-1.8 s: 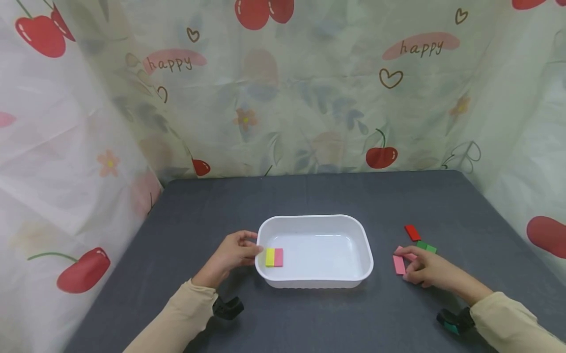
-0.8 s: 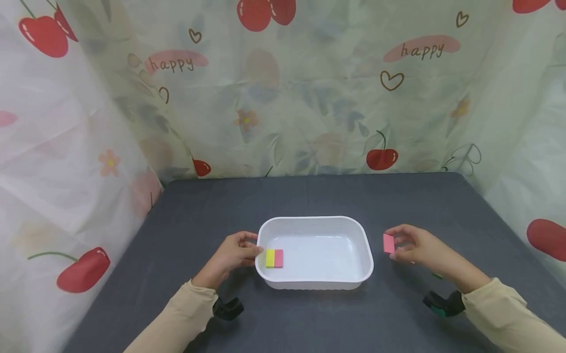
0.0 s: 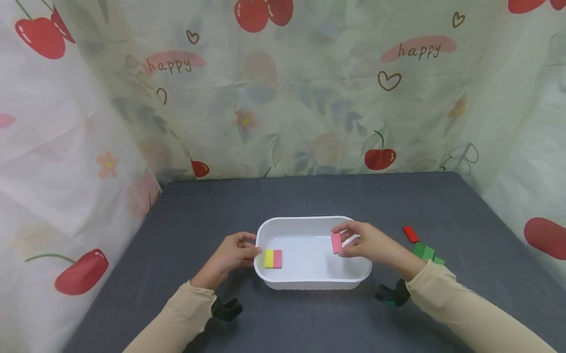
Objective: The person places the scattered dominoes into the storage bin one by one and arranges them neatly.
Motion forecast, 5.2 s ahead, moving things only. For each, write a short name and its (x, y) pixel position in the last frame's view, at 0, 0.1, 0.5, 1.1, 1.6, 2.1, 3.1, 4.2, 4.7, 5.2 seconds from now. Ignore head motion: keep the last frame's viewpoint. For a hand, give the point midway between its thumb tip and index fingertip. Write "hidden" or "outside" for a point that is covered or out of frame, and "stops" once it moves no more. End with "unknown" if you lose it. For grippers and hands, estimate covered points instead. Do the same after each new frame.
pink domino: (336, 243) (331, 246) (316, 253) (311, 260) (310, 260) (310, 260) (309, 259) (308, 260) (296, 259) (288, 258)
right hand: (333, 241) (328, 244) (316, 251) (311, 258) (311, 257) (310, 258) (309, 258) (312, 261) (301, 260) (293, 260)

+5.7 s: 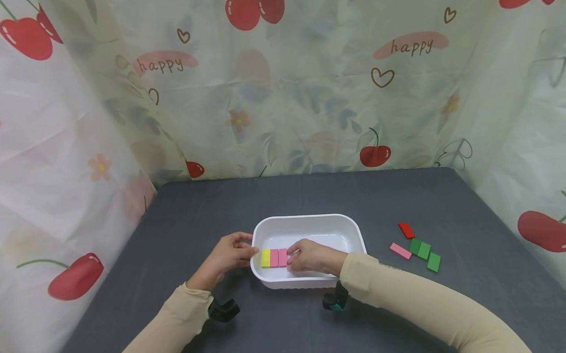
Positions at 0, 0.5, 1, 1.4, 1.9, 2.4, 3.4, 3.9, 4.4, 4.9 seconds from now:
right hand: (287, 259) (286, 259) (296, 239) (339, 203) (394, 211) (404, 245) (401, 254) (396, 250) stops

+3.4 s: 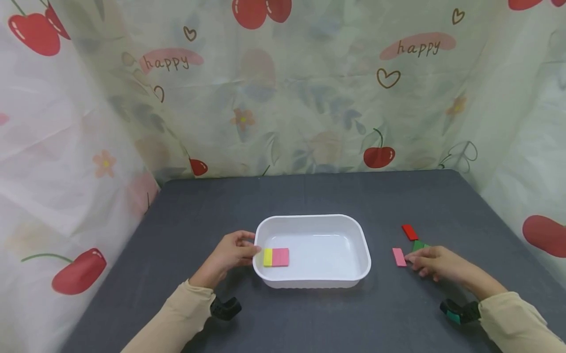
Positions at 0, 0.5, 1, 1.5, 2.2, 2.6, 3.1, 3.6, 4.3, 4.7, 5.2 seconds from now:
pink domino: (399, 257) (398, 257) (398, 257) (397, 255) (369, 222) (340, 226) (319, 251) (315, 258) stops
right hand: (404, 256) (399, 252) (396, 254) (395, 253) (366, 220) (338, 224) (318, 249) (315, 255) stops

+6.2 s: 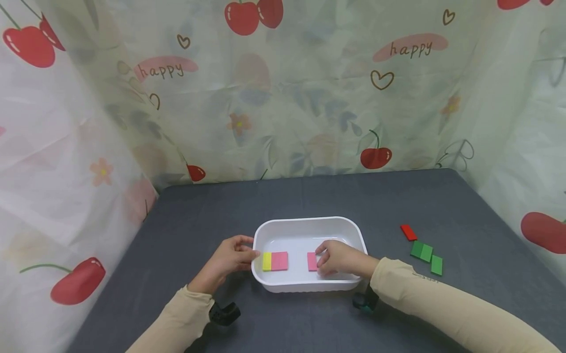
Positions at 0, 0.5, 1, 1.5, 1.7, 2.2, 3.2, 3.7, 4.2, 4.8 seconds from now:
pink domino: (312, 262) (305, 262) (299, 261) (295, 261) stops
right hand: (316, 261) (309, 261) (303, 259) (300, 259) (299, 258) (297, 258) (297, 256) (306, 247) (344, 207) (392, 192)

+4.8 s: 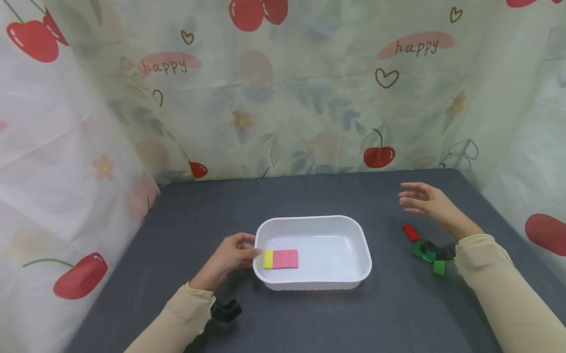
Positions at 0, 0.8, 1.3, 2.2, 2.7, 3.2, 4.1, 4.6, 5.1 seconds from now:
red domino: (411, 232) (411, 232) (408, 234) (407, 233) (407, 227) (398, 206) (340, 219) (317, 238) (312, 250)
right hand: (395, 192) (405, 222) (407, 227) (402, 232) (403, 226) (393, 206) (338, 218) (316, 238) (312, 249)

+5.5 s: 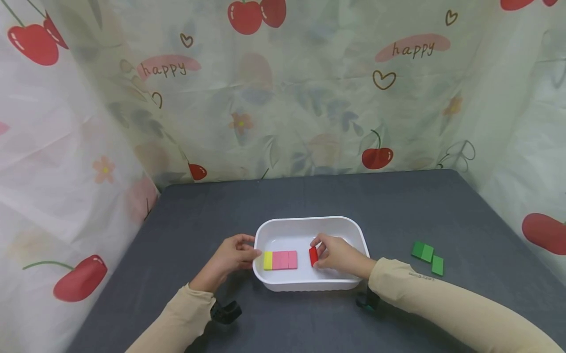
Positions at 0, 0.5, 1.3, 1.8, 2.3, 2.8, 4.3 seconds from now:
red domino: (313, 256) (313, 257) (313, 259) (313, 259) (312, 259) (312, 258) (302, 259)

